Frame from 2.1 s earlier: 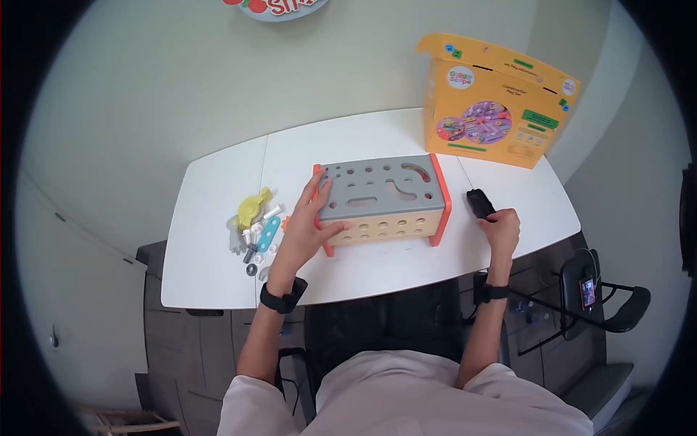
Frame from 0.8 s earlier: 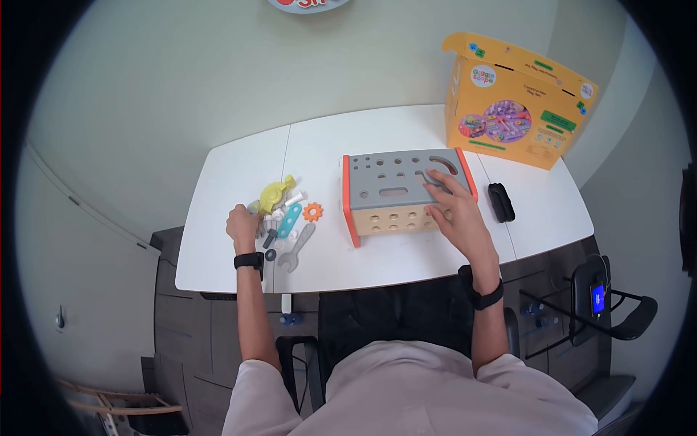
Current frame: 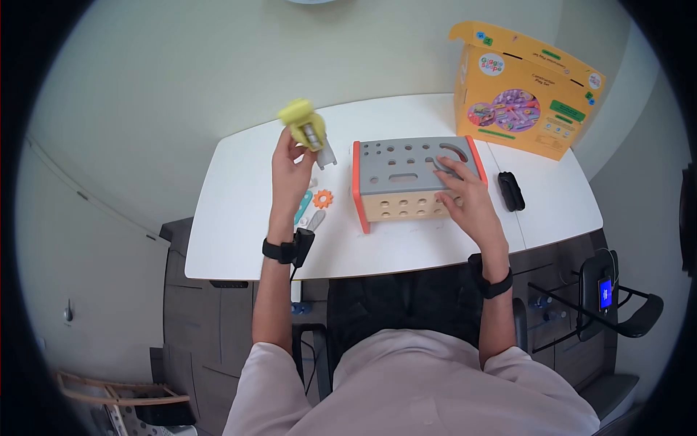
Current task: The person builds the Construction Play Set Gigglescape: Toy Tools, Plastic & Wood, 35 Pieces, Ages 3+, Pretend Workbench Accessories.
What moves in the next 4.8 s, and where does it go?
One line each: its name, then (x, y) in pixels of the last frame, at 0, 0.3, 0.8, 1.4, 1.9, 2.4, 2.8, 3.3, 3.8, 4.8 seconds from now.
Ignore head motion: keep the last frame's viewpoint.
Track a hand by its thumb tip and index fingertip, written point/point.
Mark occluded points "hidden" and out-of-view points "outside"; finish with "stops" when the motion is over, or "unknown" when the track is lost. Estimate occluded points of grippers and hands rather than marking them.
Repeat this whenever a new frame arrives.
yellow and gray toy clamp: (306, 128) (288, 131) (285, 178) stops
orange gear: (323, 198) (323, 198) (323, 198) (323, 198) (323, 198) (323, 198) (323, 198) (329, 198) (338, 197) (396, 225)
left hand: (316, 145)/(302, 122) (277, 156)/(266, 140) (272, 195)/(263, 181) (292, 226)/(279, 220) (284, 227)/(278, 217) (283, 246)/(279, 240) (303, 217)/(300, 208) (329, 208)/(332, 193) (349, 205)/(340, 183) (272, 230)/(266, 226)
right hand: (442, 196)/(437, 174) (442, 195)/(438, 173) (441, 195)/(437, 172) (442, 194)/(439, 173) (442, 194)/(438, 172) (442, 195)/(438, 172) (441, 195)/(437, 170) (443, 196)/(438, 175) (434, 192)/(431, 169) (394, 232)/(393, 214)

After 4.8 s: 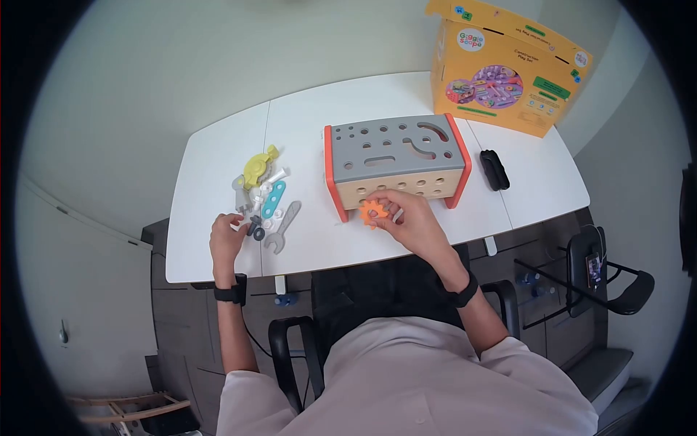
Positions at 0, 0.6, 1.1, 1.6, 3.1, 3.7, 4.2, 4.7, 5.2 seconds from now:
orange gear: (374, 213) (379, 214) (387, 209) (397, 202) (358, 231) (283, 211) (239, 233) stops
white toy bolt: (279, 174) (279, 174) (281, 171) (285, 166) (310, 221) (301, 226) (289, 232) stops
left hand: (246, 225)/(240, 222) (247, 227)/(243, 225) (287, 178)/(284, 166) (276, 168)/(285, 162) (313, 228)/(317, 215) (274, 210)/(277, 198) (234, 232)/(233, 230) (254, 205)/(252, 197) (257, 204)/(255, 195)
right hand: (372, 220)/(370, 201) (380, 223)/(375, 200) (392, 217)/(381, 196) (408, 210)/(393, 186) (367, 235)/(354, 216) (360, 241)/(348, 220) (380, 233)/(364, 222) (383, 235)/(373, 228) (382, 236)/(372, 228)

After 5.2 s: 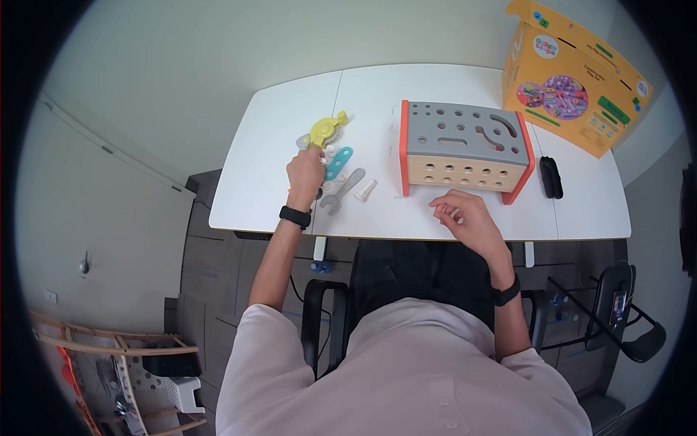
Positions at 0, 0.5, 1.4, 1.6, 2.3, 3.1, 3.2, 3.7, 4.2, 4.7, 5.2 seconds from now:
white toy bolt: (366, 190) (366, 190) (385, 186) (377, 163) (364, 163) stops
white toy bolt: (327, 156) (414, 226) (438, 201) (437, 202) (443, 202) (434, 204) (432, 200) (421, 198) (421, 185) (388, 180) hidden
white toy nut: (328, 186) (328, 186) (328, 186) (330, 183) (336, 174) (387, 194) (402, 203) (415, 200) (430, 197) (455, 193) hidden
left hand: (320, 166)/(319, 156) (411, 229)/(406, 208) (381, 196)/(388, 184) (379, 169)/(378, 159) (340, 182)/(338, 172) (391, 202)/(398, 195) (401, 211)/(412, 198) (419, 212)/(429, 185) (428, 199)/(426, 178) (402, 190)/(397, 183) (410, 194)/(402, 187)
right hand: (442, 216)/(434, 207) (416, 221)/(412, 199) (440, 210)/(443, 194) (439, 211)/(442, 195) (444, 212)/(447, 196) (433, 222)/(437, 197) (429, 218)/(435, 197) (424, 212)/(428, 191) (423, 205)/(429, 184) (454, 195)/(451, 184) (458, 205)/(447, 199)

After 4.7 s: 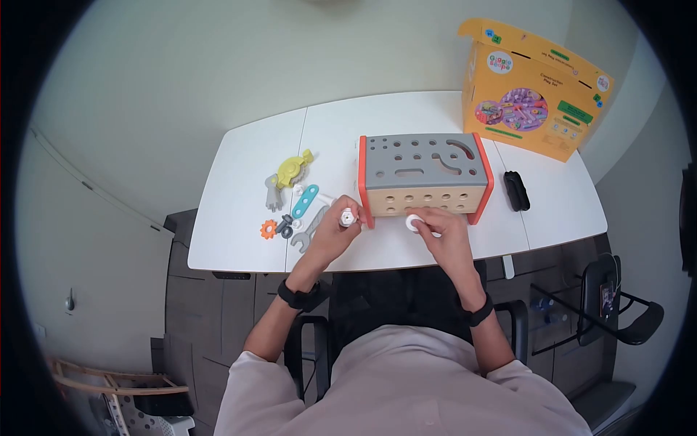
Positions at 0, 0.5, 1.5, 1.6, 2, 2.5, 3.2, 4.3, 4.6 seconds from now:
white toy bolt: (347, 217) hidden hidden hidden hidden hidden (356, 197) (355, 189) hidden
white toy nut: (414, 222) hidden hidden hidden hidden hidden (385, 186) stops
left hand: (364, 225)/(358, 218) (376, 226)/(367, 220) (376, 178)/(365, 197) (377, 176)/(363, 197) (377, 176)/(359, 192) (351, 174)/(346, 162) (362, 189)/(361, 186) (363, 190)/(367, 183) (366, 194)/(372, 189)
right hand: (415, 224)/(411, 213) (421, 233)/(409, 228) (444, 216)/(430, 203) (445, 212)/(431, 201) (417, 208)/(408, 190) (393, 192)/(391, 182) (394, 194)/(393, 186) (386, 184)/(378, 175) (387, 190)/(380, 178)

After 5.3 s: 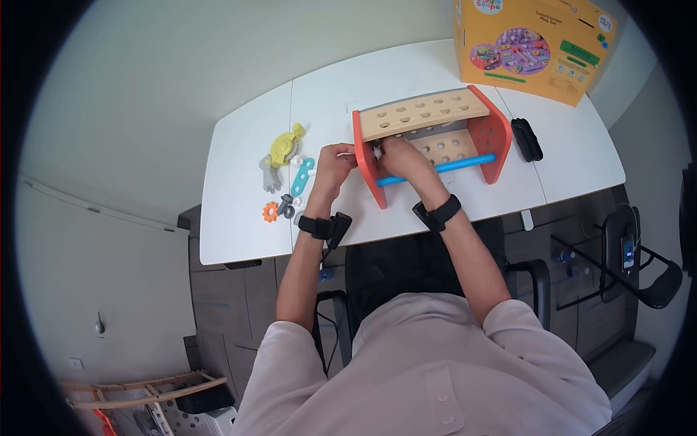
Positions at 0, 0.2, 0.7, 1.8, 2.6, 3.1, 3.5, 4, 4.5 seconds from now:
toy workbench with gray top and red ends: (430, 137) (430, 137) (430, 137) (430, 140) (422, 135) (416, 131) stops
left hand: (358, 157)/(364, 153) (355, 152)/(360, 144) (354, 152)/(361, 147) (363, 133)/(372, 136) (359, 148)/(336, 107) (368, 173)/(336, 118) (365, 168)/(343, 115) (365, 166)/(344, 117) (270, 202)/(260, 199)
right hand: (381, 158)/(378, 151) (386, 153)/(384, 147) (381, 156)/(380, 149) (496, 101)/(492, 120) (493, 124)/(489, 102) (483, 152)/(488, 121) (477, 133)/(486, 113) (437, 142)/(418, 122) (442, 144)/(419, 123)

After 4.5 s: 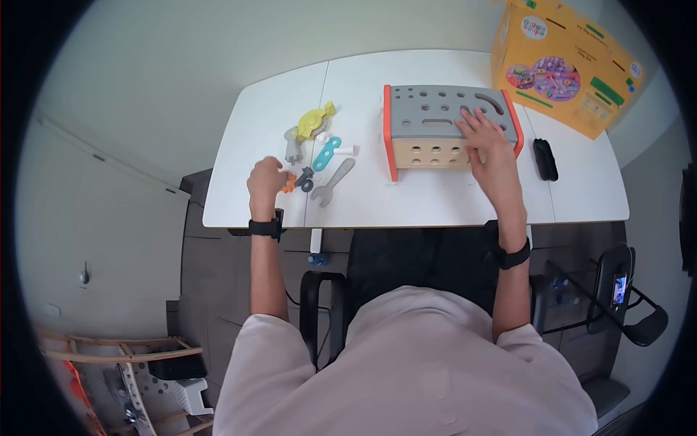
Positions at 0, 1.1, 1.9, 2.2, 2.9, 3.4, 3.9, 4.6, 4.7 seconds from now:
orange gear: (288, 182) (421, 168) (447, 167) (444, 166) (440, 152) stops
white toy bolt: (346, 150) (346, 150) (348, 137) (397, 169) (439, 169) (437, 166) stops
left hand: (289, 173)/(280, 168) (400, 184)/(412, 156) (351, 144)/(351, 135) (393, 178)/(406, 163) (438, 183)/(446, 166) (439, 177)/(440, 159) (437, 166)/(430, 157) (307, 192)/(306, 169) (307, 193)/(306, 168)
right hand: (475, 146)/(459, 122) (406, 177)/(405, 154) (446, 172)/(445, 152) (451, 178)/(442, 153) (476, 155)/(467, 127) stops

